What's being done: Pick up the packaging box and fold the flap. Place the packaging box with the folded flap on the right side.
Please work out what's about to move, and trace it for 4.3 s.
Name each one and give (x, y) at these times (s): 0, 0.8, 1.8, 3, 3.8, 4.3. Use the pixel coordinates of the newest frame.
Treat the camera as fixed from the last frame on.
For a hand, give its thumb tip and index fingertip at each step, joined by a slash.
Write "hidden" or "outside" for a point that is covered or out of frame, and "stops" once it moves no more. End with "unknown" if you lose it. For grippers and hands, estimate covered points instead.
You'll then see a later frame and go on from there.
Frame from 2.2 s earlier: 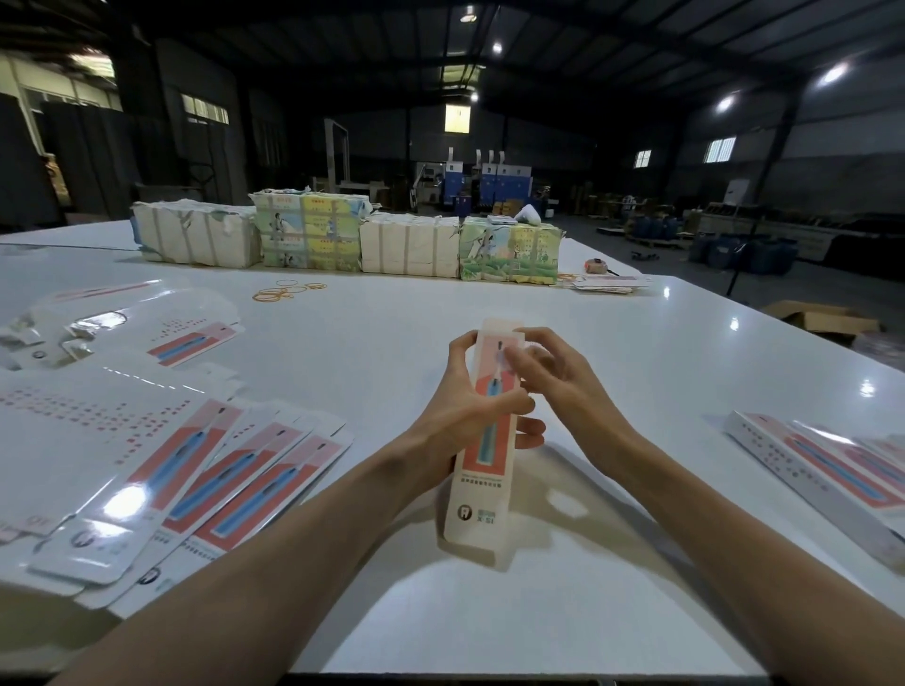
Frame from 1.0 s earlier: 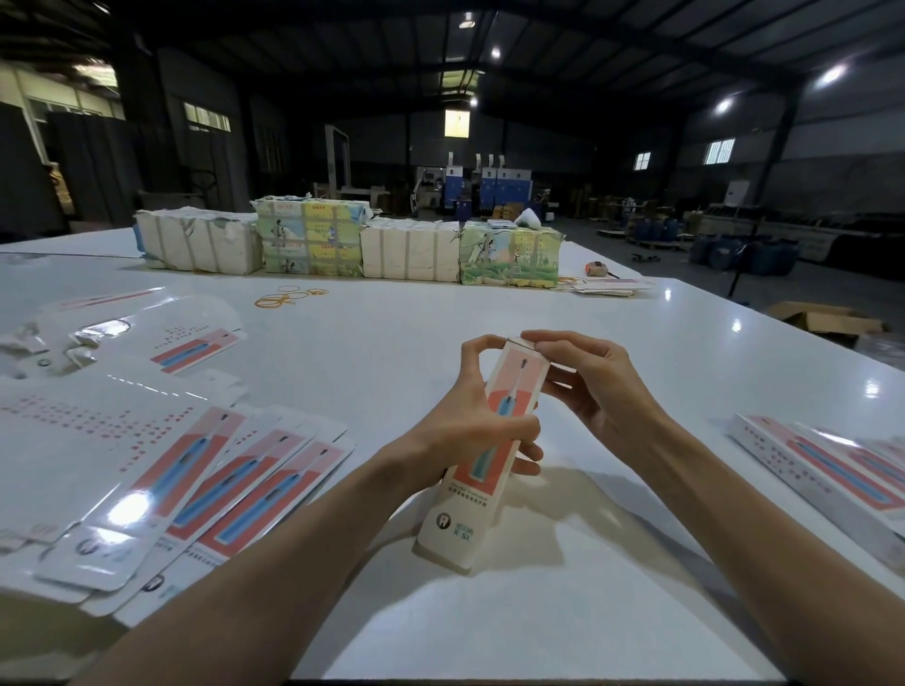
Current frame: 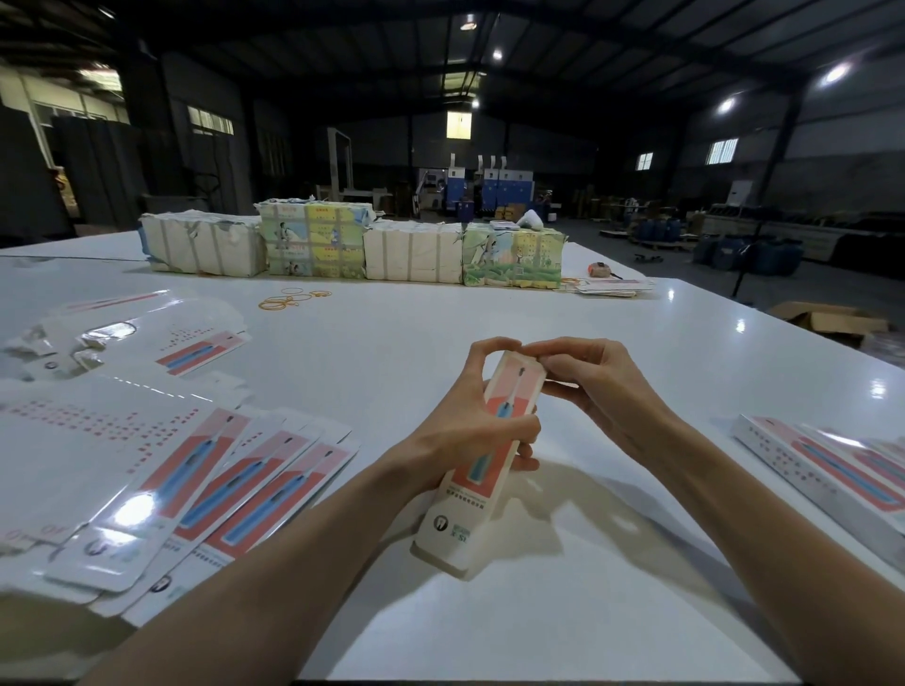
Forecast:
white and pink toothbrush box: (484, 457) (474, 444) (830, 487) (846, 467) stops
white and pink toothbrush box: (164, 485) (164, 485) (164, 485) hidden (158, 468) (187, 469)
left hand: (539, 433)/(520, 348) (532, 401)/(486, 344) (538, 412)/(542, 399) (268, 438)/(257, 405) (239, 424)/(193, 389) (263, 398)/(232, 408)
right hand: (550, 361)/(523, 354) (520, 366)/(513, 340) (745, 454)/(740, 420) (537, 393)/(523, 394) (538, 397)/(521, 403) (536, 400)/(518, 403)

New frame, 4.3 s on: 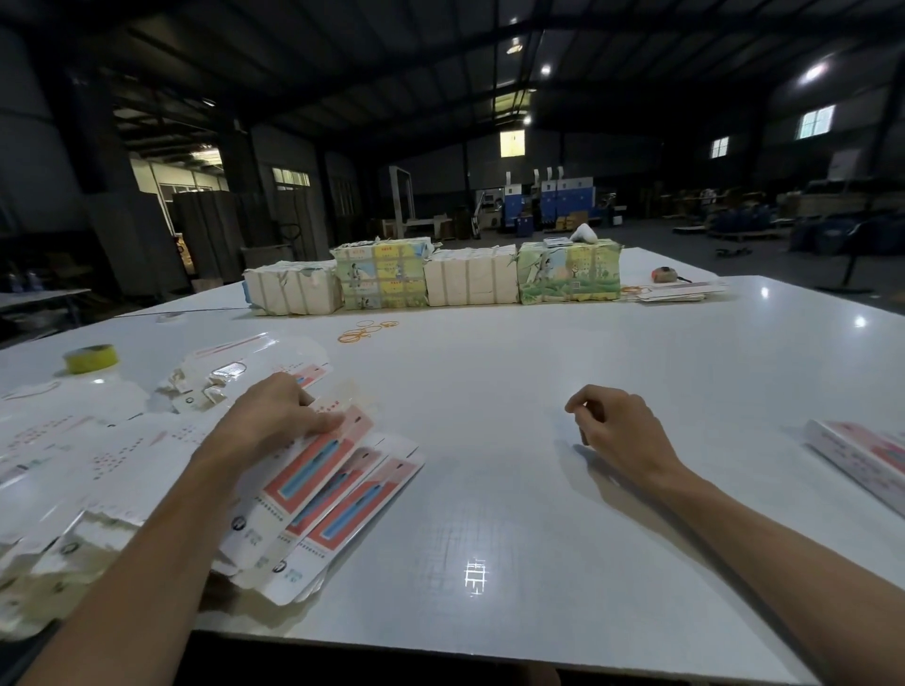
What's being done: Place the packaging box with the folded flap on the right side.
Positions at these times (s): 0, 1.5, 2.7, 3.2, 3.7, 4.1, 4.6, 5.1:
white and pink toothbrush box: (293, 478) (538, 447) (536, 435) (528, 433) (534, 451) (535, 458) (531, 457) (523, 451)
left hand: (346, 420)/(322, 429) (542, 374)/(588, 406) (529, 361)/(522, 340) (589, 406)/(533, 341) (592, 431)/(555, 367) (599, 438)/(568, 374) (598, 450)/(562, 354) (587, 439)/(555, 360)
right hand: (587, 412)/(569, 417) (580, 368)/(575, 379) (563, 365)/(575, 340) (555, 372)/(560, 331) (593, 355)/(583, 352) (597, 372)/(577, 365) (595, 366)/(581, 365) (582, 368)/(567, 363)

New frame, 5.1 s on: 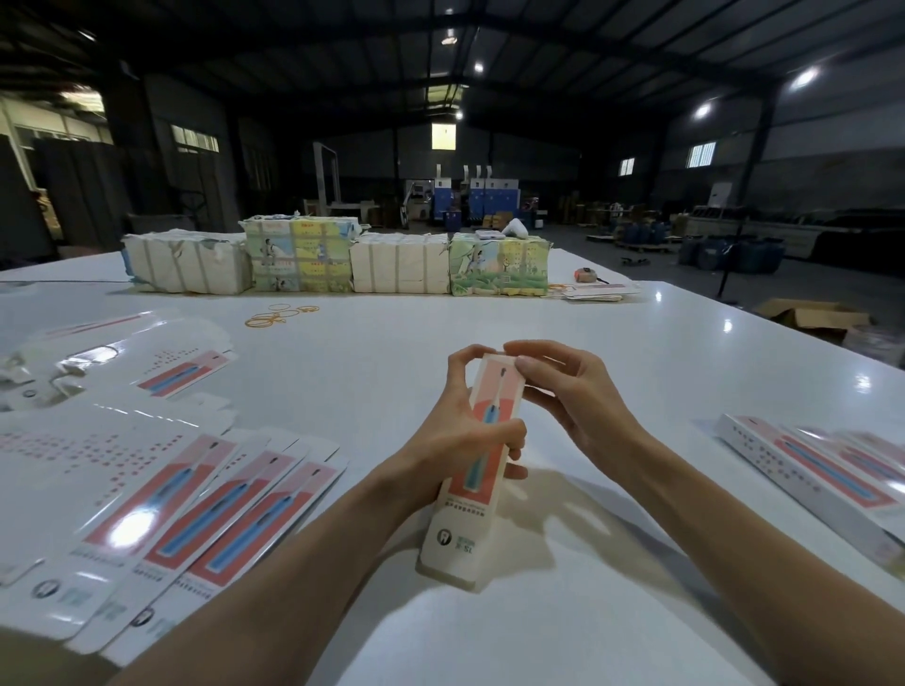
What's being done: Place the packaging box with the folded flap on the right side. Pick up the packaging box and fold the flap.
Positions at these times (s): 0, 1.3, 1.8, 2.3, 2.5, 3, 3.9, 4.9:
white and pink toothbrush box: (475, 464) (629, 430) (813, 481) (794, 468) stops
white and pink toothbrush box: (137, 515) (137, 515) (137, 515) (137, 515) (137, 515) (131, 521) (143, 477) (480, 452)
left hand: (527, 439)/(496, 353) (502, 403)/(509, 393) (518, 448)/(543, 450) (493, 424)/(509, 422) (396, 416)/(411, 409) (219, 472)/(150, 434) (217, 423)/(172, 390) (464, 358)/(506, 399)
right hand: (523, 363)/(507, 357) (608, 439)/(605, 409) (780, 474)/(776, 437) (526, 389)/(535, 391) (524, 411)/(516, 414) (525, 413)/(508, 417) (521, 413)/(504, 418) (497, 378)/(497, 356)

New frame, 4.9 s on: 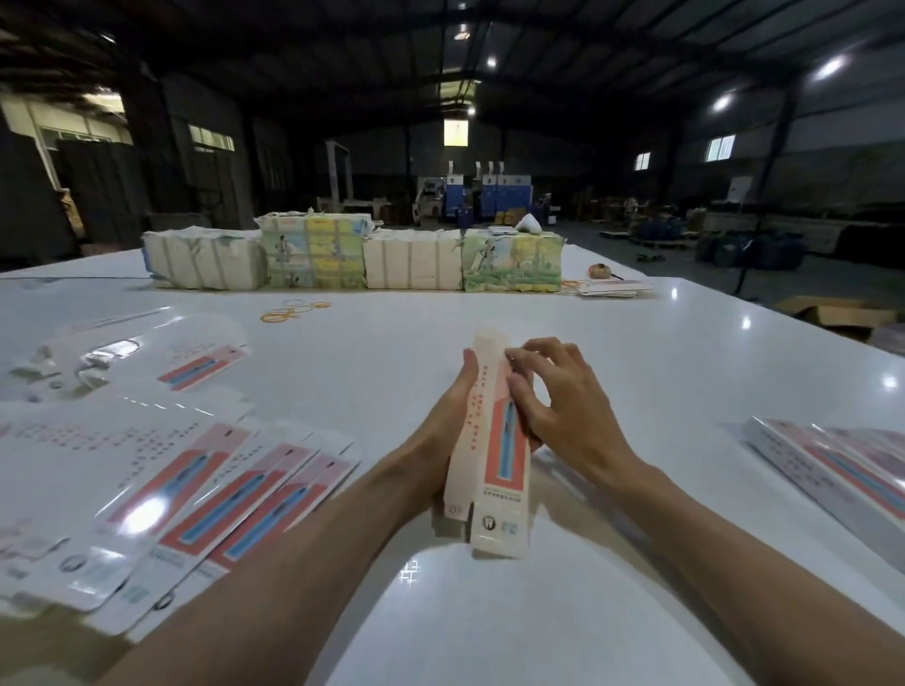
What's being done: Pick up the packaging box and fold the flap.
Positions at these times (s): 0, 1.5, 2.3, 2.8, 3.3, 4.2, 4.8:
white and pink toothbrush box: (495, 446) (490, 437) (481, 425) (504, 419) (489, 429) (493, 442) (494, 449)
left hand: (478, 352)/(520, 394) (498, 348)/(549, 402) (471, 346)/(520, 383) (555, 393)/(493, 310) (547, 405)/(498, 325) (551, 429)/(516, 344) (551, 438)/(516, 339)
right hand: (512, 373)/(512, 351) (530, 339)/(522, 357) (507, 355)/(516, 321) (523, 347)/(529, 312) (519, 352)/(517, 331) (547, 348)/(531, 340) (545, 348)/(537, 350)

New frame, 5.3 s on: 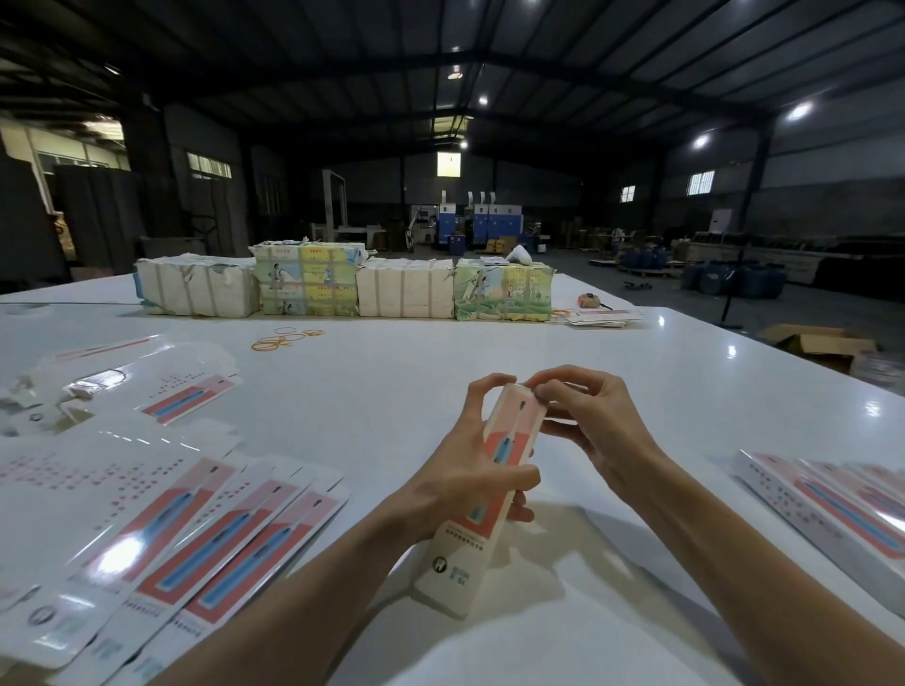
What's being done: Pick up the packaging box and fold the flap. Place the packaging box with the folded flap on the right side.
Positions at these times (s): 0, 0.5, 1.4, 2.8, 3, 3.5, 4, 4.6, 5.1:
white and pink toothbrush box: (484, 494) (471, 492) (546, 442) (807, 504) stops
white and pink toothbrush box: (133, 540) (133, 540) (133, 540) (133, 540) (133, 540) (108, 557) (133, 522) (468, 465) (477, 494)
left hand: (544, 475)/(514, 377) (534, 467)/(500, 378) (491, 393)/(499, 399) (457, 423)/(484, 437) (346, 427)/(350, 428) (202, 511)/(138, 476) (206, 481)/(157, 429) (497, 419)/(493, 416) (463, 389)/(516, 438)
right hand: (542, 386)/(527, 389) (526, 397)/(514, 388) (529, 452)/(541, 434) (518, 437)/(510, 438) (518, 443)/(502, 445) (521, 444)/(507, 453) (521, 448)/(505, 457) (524, 393)/(521, 364) (504, 408)/(496, 398)

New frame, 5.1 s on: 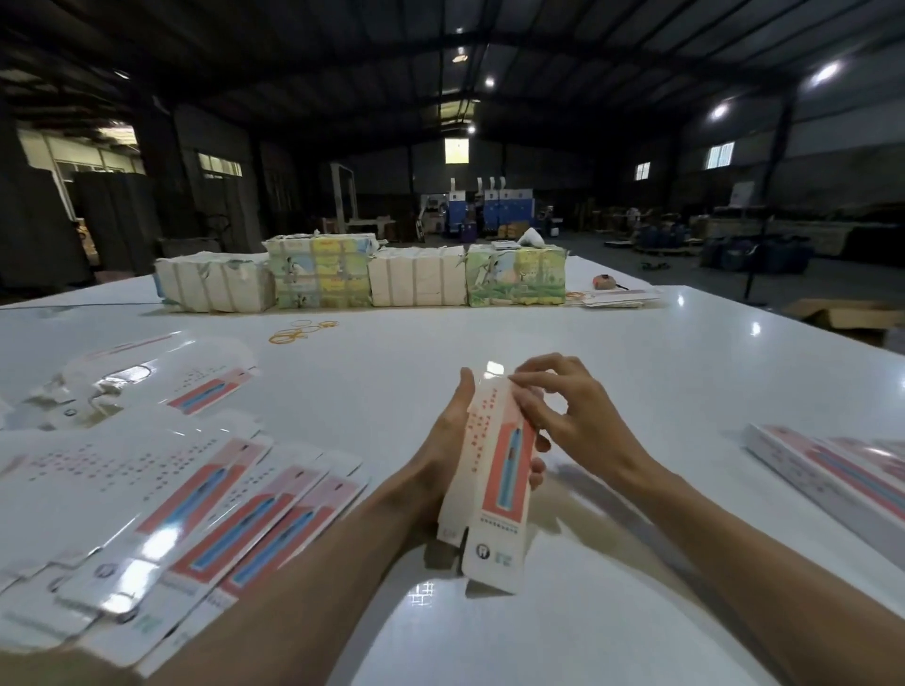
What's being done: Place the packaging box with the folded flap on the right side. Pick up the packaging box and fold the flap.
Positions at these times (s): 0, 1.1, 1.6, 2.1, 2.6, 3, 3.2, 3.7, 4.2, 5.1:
white and pink toothbrush box: (495, 474) (483, 449) (493, 459) (501, 455) (490, 475) (495, 484) (496, 484) (493, 488) (484, 481) (484, 435)
left hand: (478, 372)/(533, 419) (463, 364)/(523, 401) (475, 373)/(486, 373) (551, 426)/(490, 336) (539, 446)/(499, 382) (551, 463)/(525, 389) (552, 458)/(519, 380) (551, 467)/(517, 367) (538, 458)/(509, 371) (481, 370)/(453, 356)
right hand: (520, 390)/(511, 380) (506, 390)/(515, 352) (510, 388)/(516, 352) (517, 382)/(520, 339) (534, 373)/(519, 380) (544, 382)/(531, 378) (547, 371)/(529, 376) (544, 376)/(534, 378) (529, 382)/(516, 378) (468, 450)/(478, 408)

